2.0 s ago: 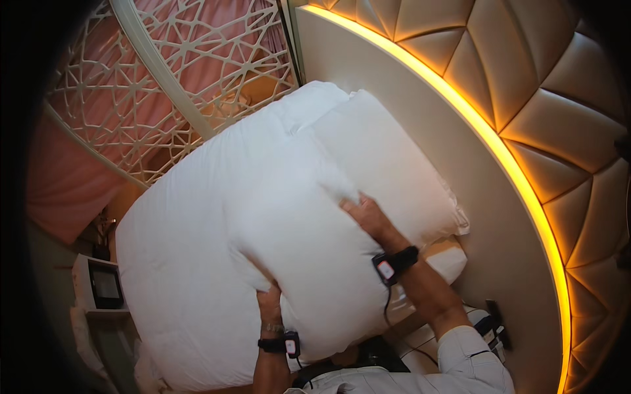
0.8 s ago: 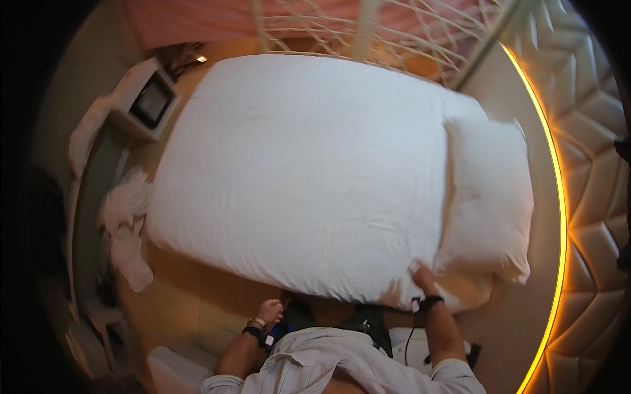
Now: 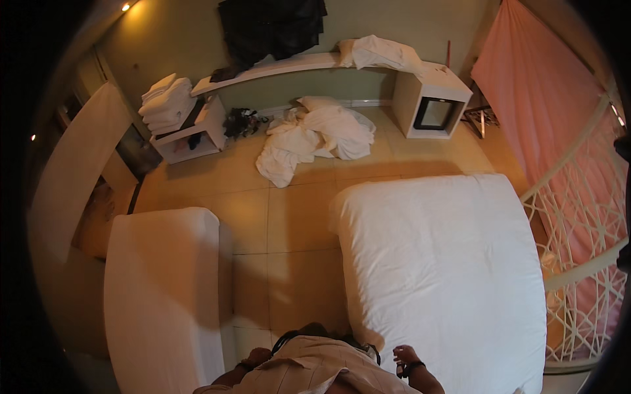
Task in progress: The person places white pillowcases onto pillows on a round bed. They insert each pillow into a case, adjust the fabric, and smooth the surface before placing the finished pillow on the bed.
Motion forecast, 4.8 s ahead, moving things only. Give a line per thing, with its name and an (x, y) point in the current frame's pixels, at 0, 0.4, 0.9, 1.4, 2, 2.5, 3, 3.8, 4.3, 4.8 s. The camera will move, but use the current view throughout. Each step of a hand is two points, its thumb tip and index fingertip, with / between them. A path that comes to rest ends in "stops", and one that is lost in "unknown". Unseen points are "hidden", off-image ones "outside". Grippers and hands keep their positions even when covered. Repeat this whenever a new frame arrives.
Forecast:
cream pillow: (330, 118) (330, 118) (330, 118) (330, 118) (330, 118) (330, 118) (328, 116) (379, 104) (452, 245) (438, 277)
white pillowcase: (343, 133) (343, 133) (343, 133) (343, 133) (343, 133) (343, 133) (338, 129) (401, 118) (445, 265) (415, 280)
left hand: (274, 357)/(270, 357) (270, 322)/(268, 325) (240, 232)/(241, 234) (257, 238)/(255, 243) (248, 172)/(248, 175) (246, 210)/(246, 215) (251, 169)/(247, 179) (277, 134)/(276, 139) (292, 141)/(290, 143) (304, 160)/(300, 161)
right hand: (393, 350)/(392, 350) (379, 303)/(377, 305) (347, 222)/(349, 224) (351, 190)/(352, 193) (334, 152)/(337, 156) (332, 141)/(333, 147) (338, 130)/(337, 136) (384, 81)/(400, 78) (391, 215)/(400, 221) (330, 273)/(333, 279)

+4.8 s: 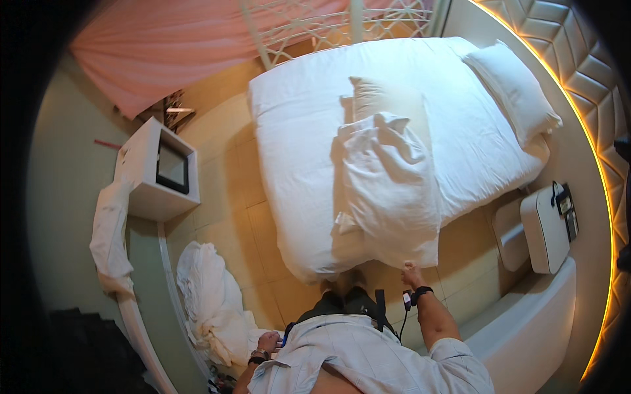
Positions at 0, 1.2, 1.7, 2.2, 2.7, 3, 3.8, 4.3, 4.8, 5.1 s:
white pillowcase: (386, 177) (378, 199) (443, 166) (397, 222) (489, 173) (539, 139) (548, 123) (509, 91) (466, 103) (455, 130)
left hand: (278, 334)/(280, 338) (383, 134)/(380, 134) (470, 148)/(482, 144) (459, 179)/(456, 183) (564, 163)/(560, 165) (573, 137)/(571, 133) (549, 100)/(542, 95) (467, 41)/(467, 41) (425, 70)/(409, 63) (433, 158)/(423, 159)
right hand: (400, 268)/(402, 263) (477, 269)/(476, 269) (466, 169)/(463, 162) (428, 197)/(417, 199) (509, 121)/(502, 115) (559, 110)/(555, 94) (597, 110)/(598, 106) (526, 59)/(523, 53) (484, 74)/(486, 65) (492, 153)/(495, 151)

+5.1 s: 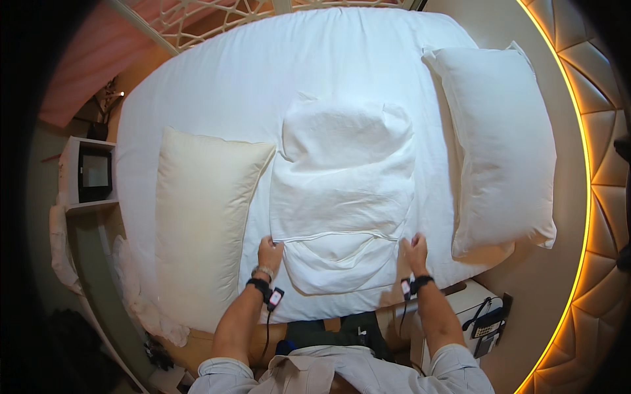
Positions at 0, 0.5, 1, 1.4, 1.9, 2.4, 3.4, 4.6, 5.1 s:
cream pillow: (202, 225) (202, 225) (202, 225) (202, 225) (202, 225) (205, 231) (333, 335) (344, 331) (334, 326)
left hand: (282, 242)/(272, 236) (292, 291)/(288, 287) (281, 225)/(276, 214) (285, 221)/(283, 199) (184, 250)/(167, 238) (171, 264)/(165, 257) (313, 377)/(308, 371) (312, 311)/(308, 301) (304, 274)/(302, 262)
right hand: (403, 242)/(414, 235) (390, 301)/(394, 298) (417, 160)/(418, 157) (392, 141)/(404, 126) (297, 272)/(298, 260) (222, 251)/(237, 234) (378, 338)/(372, 325) (379, 314)/(380, 306) (356, 323)/(353, 316)

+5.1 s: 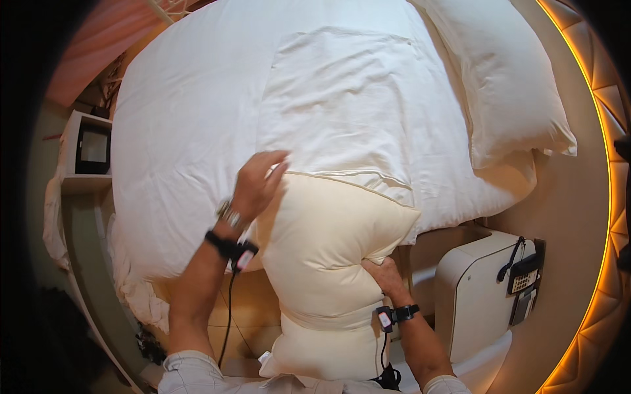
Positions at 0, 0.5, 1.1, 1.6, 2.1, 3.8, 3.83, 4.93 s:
white pillowcase: (340, 108) (342, 106) (346, 103) (344, 103) (341, 102) (339, 112) (338, 112) (347, 135)
left hand: (285, 168)/(283, 153) (317, 177)/(313, 173) (325, 152)/(322, 148) (279, 156)/(281, 155) (245, 166)/(243, 163) (281, 202)/(279, 198) (280, 203)/(278, 198) (268, 218)/(276, 215)
right hand: (361, 272)/(356, 262) (365, 263)/(367, 253) (355, 214)/(351, 207) (392, 194)/(388, 191) (392, 198)/(388, 196) (414, 187)/(416, 180) (413, 194)/(415, 185) (400, 228)/(404, 222)

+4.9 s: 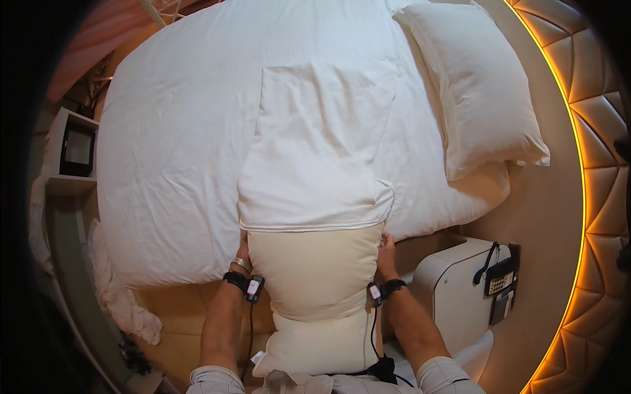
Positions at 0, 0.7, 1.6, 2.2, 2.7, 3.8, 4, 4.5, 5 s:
cream pillow: (315, 276) (310, 272) (305, 288) (312, 288) (305, 271) (285, 163) (274, 169) (275, 182) (288, 182)
white pillowcase: (320, 153) (310, 175) (302, 187) (308, 213) (296, 204) (275, 78) (262, 77) (264, 97) (285, 102)
left hand: (249, 232)/(256, 229) (256, 276)/(254, 270) (258, 269)/(256, 268) (243, 254)/(239, 247) (242, 250)/(266, 245) (234, 135)/(227, 123) (251, 116)/(249, 109) (263, 163)/(263, 158) (237, 150)/(245, 138)
right hand: (372, 237)/(375, 231) (368, 261)/(368, 254) (360, 258)/(361, 256) (377, 250)/(380, 247) (366, 230)/(357, 230) (305, 123)/(305, 109) (266, 139)/(267, 118) (331, 134)/(335, 133) (350, 176)/(354, 181)

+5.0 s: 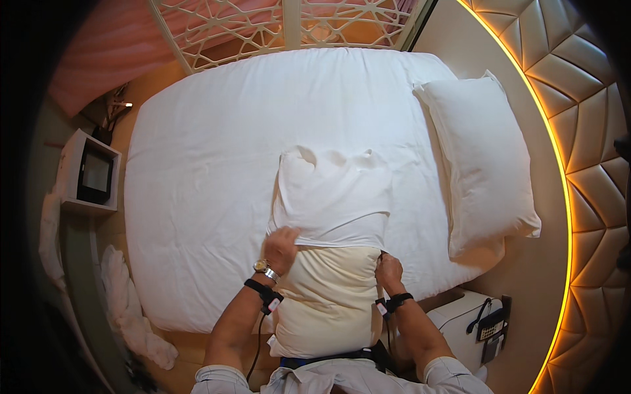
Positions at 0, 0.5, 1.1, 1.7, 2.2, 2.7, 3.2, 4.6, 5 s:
cream pillow: (330, 264) (329, 267) (329, 265) (329, 275) (325, 280) (322, 278) (320, 273) (329, 242) (338, 241)
white pillowcase: (332, 199) (332, 206) (327, 203) (330, 217) (324, 214) (319, 218) (320, 216) (316, 165) (332, 221)
left hand: (291, 241)/(298, 232) (270, 265)/(269, 263) (280, 251)/(280, 244) (286, 283)/(285, 280) (296, 268)/(290, 255) (277, 273)/(275, 268) (279, 252)/(288, 255) (273, 230)/(273, 226) (299, 318)/(303, 310)
right hand: (379, 258)/(381, 260) (382, 269)/(382, 268) (385, 253)/(387, 243) (368, 273)/(368, 269) (351, 275)/(357, 274) (350, 280)/(355, 278) (354, 262)/(371, 246) (366, 205)/(368, 199) (397, 292)/(398, 292)

